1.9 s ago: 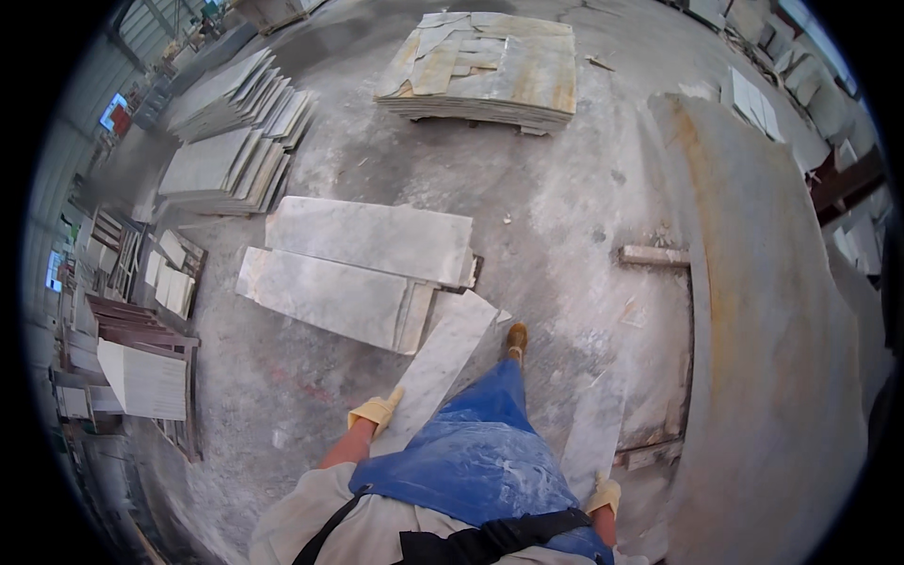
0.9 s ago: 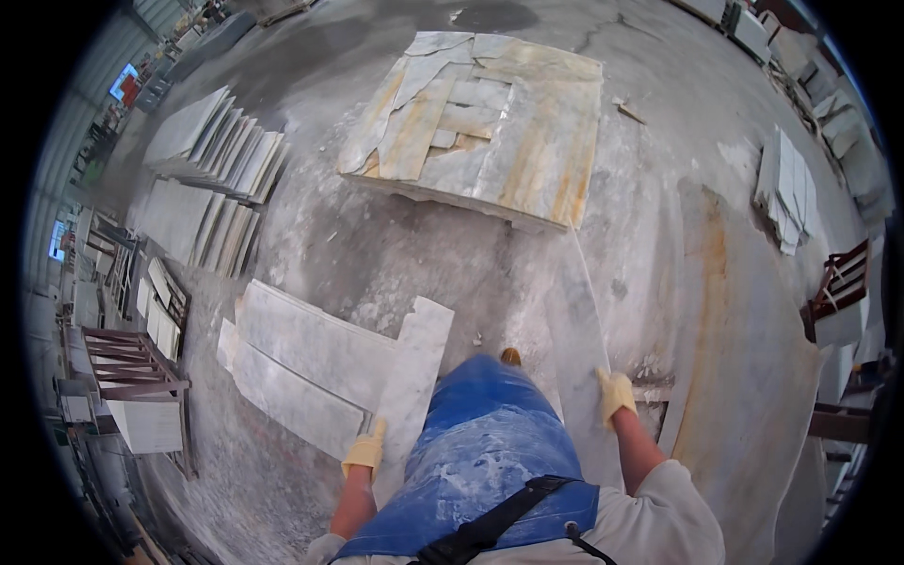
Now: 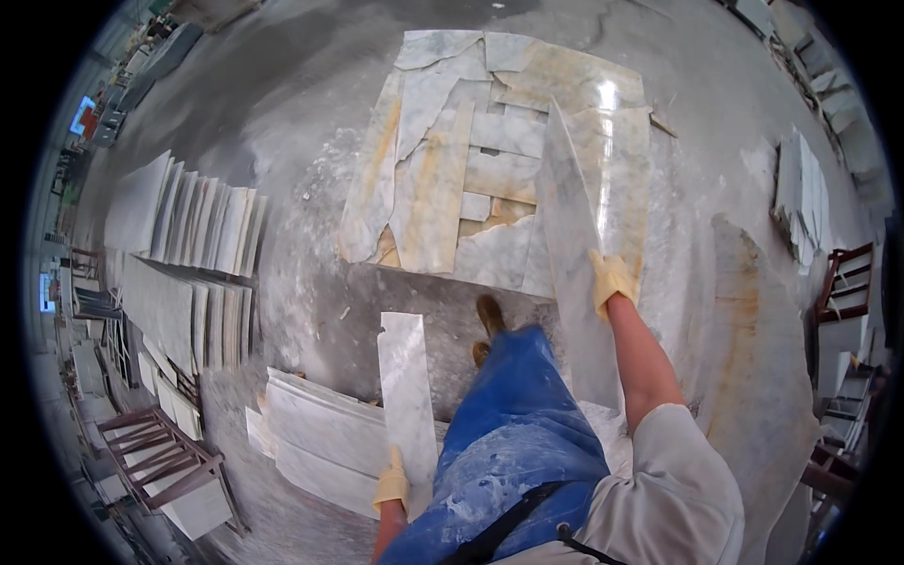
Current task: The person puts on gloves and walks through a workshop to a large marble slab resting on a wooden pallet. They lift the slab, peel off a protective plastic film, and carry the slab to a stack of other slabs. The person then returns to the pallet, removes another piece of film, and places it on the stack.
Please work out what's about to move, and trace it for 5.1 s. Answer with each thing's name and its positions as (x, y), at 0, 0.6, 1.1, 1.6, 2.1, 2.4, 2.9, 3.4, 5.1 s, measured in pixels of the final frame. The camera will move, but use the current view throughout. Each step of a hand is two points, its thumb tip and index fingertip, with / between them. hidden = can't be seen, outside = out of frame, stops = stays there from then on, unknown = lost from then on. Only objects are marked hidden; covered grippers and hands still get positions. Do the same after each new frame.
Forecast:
long white-grey marble strip: (408, 417) (370, 255) (380, 243) (399, 232) (414, 211) (418, 207) (417, 219) (423, 195) (574, 173)
pointed marble strip with ochre streak: (573, 254) (509, 166) (480, 171) (481, 166) (481, 155) (480, 152) (475, 160) (492, 142) (492, 142)
left hand: (394, 475)/(394, 447) (355, 354)/(352, 353) (352, 343)/(351, 329) (372, 312)/(364, 328) (368, 312)/(376, 292) (385, 317)/(376, 297) (371, 323)/(373, 310) (388, 247)/(375, 278) (570, 142)/(538, 164)
right hand: (592, 257)/(601, 262) (498, 148)/(507, 158) (459, 168)/(469, 168) (480, 217)/(491, 216) (466, 231)/(481, 219) (467, 228)/(479, 217) (464, 231)/(477, 223) (466, 171)/(478, 162) (635, 146)/(639, 143)

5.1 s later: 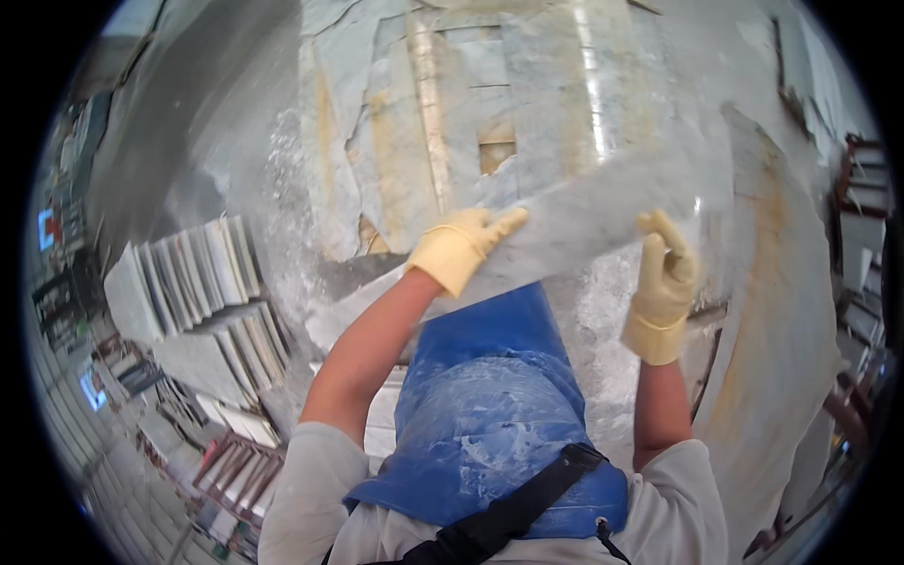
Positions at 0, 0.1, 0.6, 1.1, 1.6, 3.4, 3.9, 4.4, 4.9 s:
long white-grey marble strip: (544, 236) (528, 193) (451, 199) (466, 202) (468, 112) (492, 114) (505, 117) stops
wide marble slab with rust streaks: (572, 106) (572, 106) (572, 106) (572, 106) (572, 106) (572, 106) (572, 106) (572, 106) (589, 134)
left hand: (527, 216)/(490, 235) (505, 169)/(476, 204) (410, 155)/(412, 176) (381, 251)/(381, 221) (422, 258)/(431, 266) (494, 218)/(499, 205) (485, 221)/(498, 214) (502, 242)/(513, 248) (566, 224)/(571, 214)
right hand: (633, 230)/(641, 213) (608, 241)/(617, 228) (442, 224)/(439, 242) (440, 204)/(427, 212) (453, 98)/(463, 111) (533, 185)/(537, 198) (549, 241)/(547, 251) (569, 272)/(574, 261) (622, 209)/(610, 210)

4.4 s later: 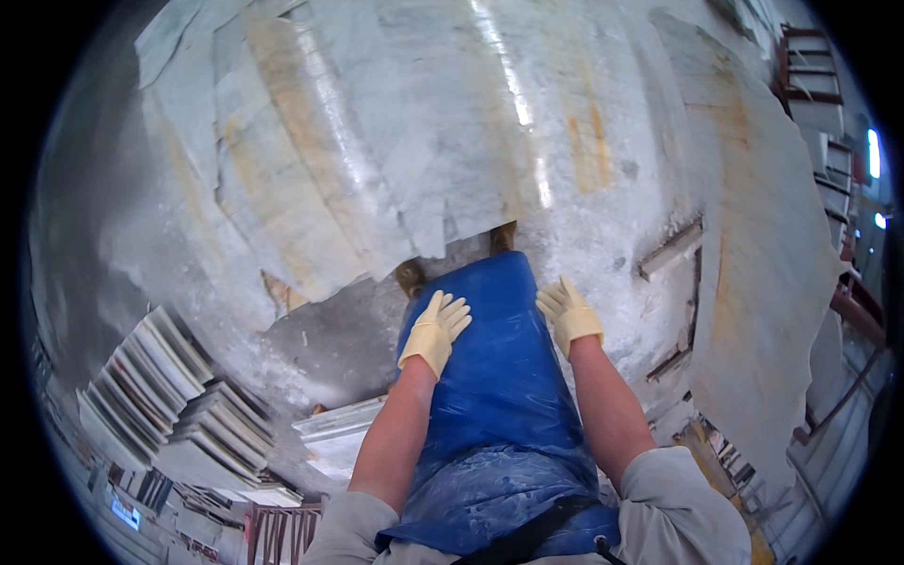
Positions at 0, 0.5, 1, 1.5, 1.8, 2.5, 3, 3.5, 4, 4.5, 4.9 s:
wide marble slab with rust streaks: (520, 85) (500, 99) (539, 89) (500, 100) (498, 109) (501, 70) (504, 72) (493, 64) stops
left hand: (435, 301)/(455, 297) (519, 231)/(523, 212) (519, 216)/(517, 198) (521, 195)/(522, 186) (521, 192)/(519, 178) (512, 220)/(507, 196) (511, 205)/(478, 204) (501, 219)/(494, 203) (450, 249)/(439, 235) (426, 245)/(412, 225) (438, 262)/(427, 245)
right hand: (545, 308)/(546, 285) (590, 182)/(572, 186) (587, 174)/(571, 183) (576, 149)/(562, 161) (575, 155)/(570, 151) (577, 176)/(560, 186) (571, 173)/(561, 190) (560, 173)/(549, 186) (332, 140)/(306, 108) (295, 146)/(275, 124) (320, 172)/(301, 151)

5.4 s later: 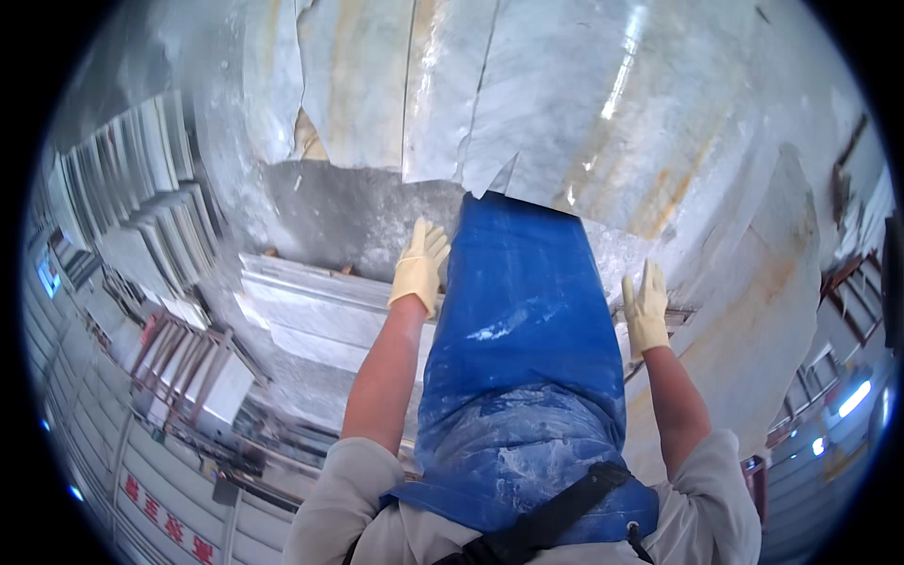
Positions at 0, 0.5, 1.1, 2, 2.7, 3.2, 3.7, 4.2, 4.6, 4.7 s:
left hand: (417, 230)/(432, 226) (411, 340)/(421, 313) (605, 475)/(582, 433) (741, 459)/(749, 429) (690, 472)/(694, 458) (633, 502)/(637, 492) (576, 513)/(581, 504) (534, 509)/(536, 503) (489, 519)/(492, 512) (484, 517)/(488, 510)
right hand: (627, 281)/(651, 261) (614, 419)/(637, 408) (670, 470)/(673, 453) (602, 504)/(586, 496) (577, 529)/(567, 524) (552, 508)/(541, 503) (494, 522)/(484, 523) (466, 517)/(456, 512) (448, 508)/(439, 502) (442, 506)/(434, 501)

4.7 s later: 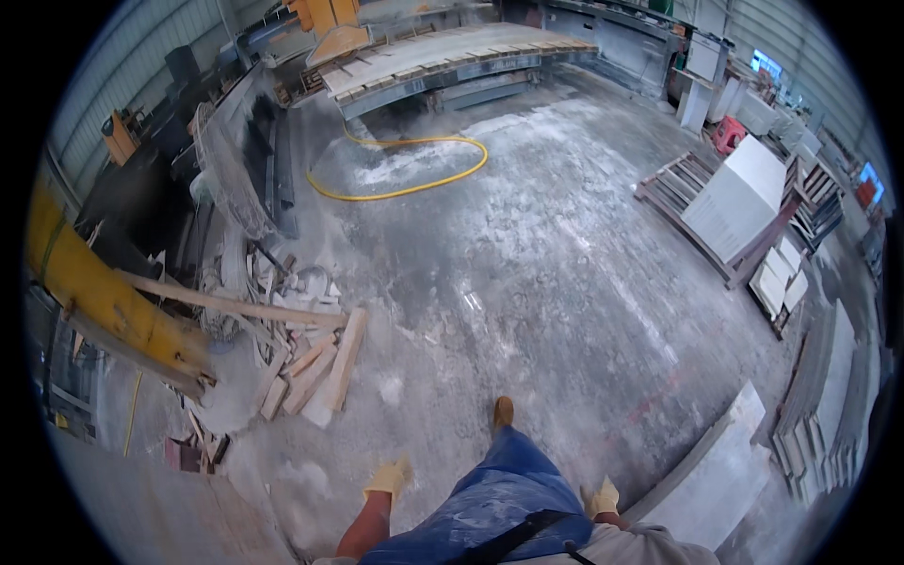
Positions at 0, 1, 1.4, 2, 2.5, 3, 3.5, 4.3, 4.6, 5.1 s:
short tapered grey marble offcut: hidden hidden hidden hidden (413, 47) (413, 47) (429, 39) (403, 15) (387, 38) (362, 74)
left hand: (404, 461)/(405, 465) (387, 225)/(387, 228) (394, 172)/(394, 186) (390, 144)/(392, 154) (379, 112)/(382, 119) (385, 98)/(387, 106) (398, 81)/(400, 86) (400, 55)/(397, 61) (394, 49)/(392, 53) (362, 71)/(366, 75)
right hand: (583, 488)/(602, 479) (530, 247)/(550, 241) (500, 194)/(511, 188) (446, 103)/(453, 97) (456, 95)/(466, 92) (429, 53)/(432, 47) (425, 52)/(424, 49) (415, 19)/(414, 22) (387, 37)/(385, 41) (393, 64)/(390, 61)

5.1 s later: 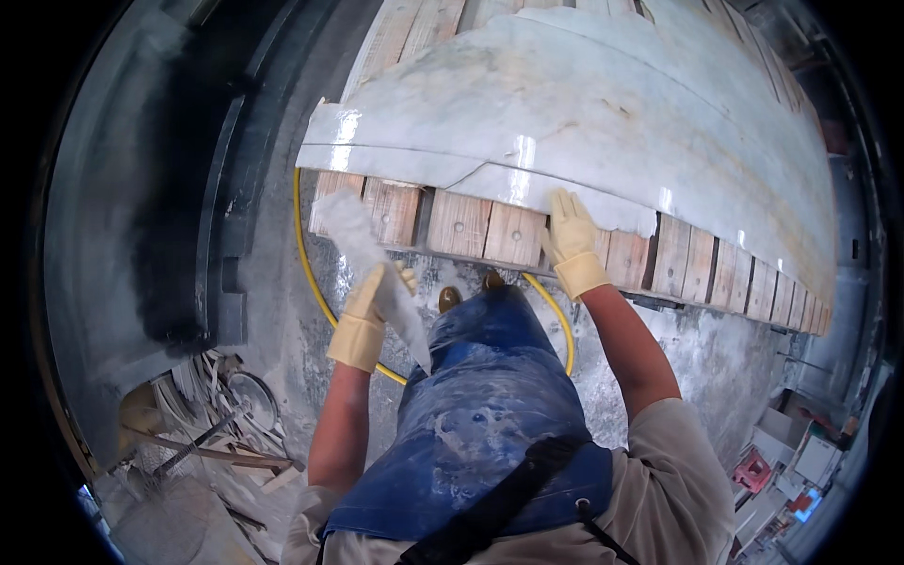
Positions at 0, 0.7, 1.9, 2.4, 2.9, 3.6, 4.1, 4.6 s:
short tapered grey marble offcut: (376, 271) (371, 268) (317, 251) (310, 257) hidden hidden hidden hidden
jagged rust-stained marble offcut: (548, 194) (564, 208) (368, 254) (361, 262) (395, 254) (465, 248) (642, 294) (733, 343)
narrow rust-stained marble offcut: (384, 162) (384, 162) (366, 159) (381, 158) (356, 219) (478, 228) (661, 304) (749, 356)
left hand: (377, 267)/(396, 265) (348, 249)/(373, 236) (313, 234)/(345, 222) (308, 249)/(333, 232) (314, 217)/(358, 196) (453, 197)/(490, 206) (686, 313)/(676, 306) (774, 375)/(765, 369)
right hand: (550, 224)/(556, 189) (585, 209)/(577, 189) (415, 177)/(412, 151) (433, 172)/(418, 153) (398, 246)/(387, 235) (553, 288)/(572, 258) (669, 353)/(663, 342) (734, 376)/(733, 367)

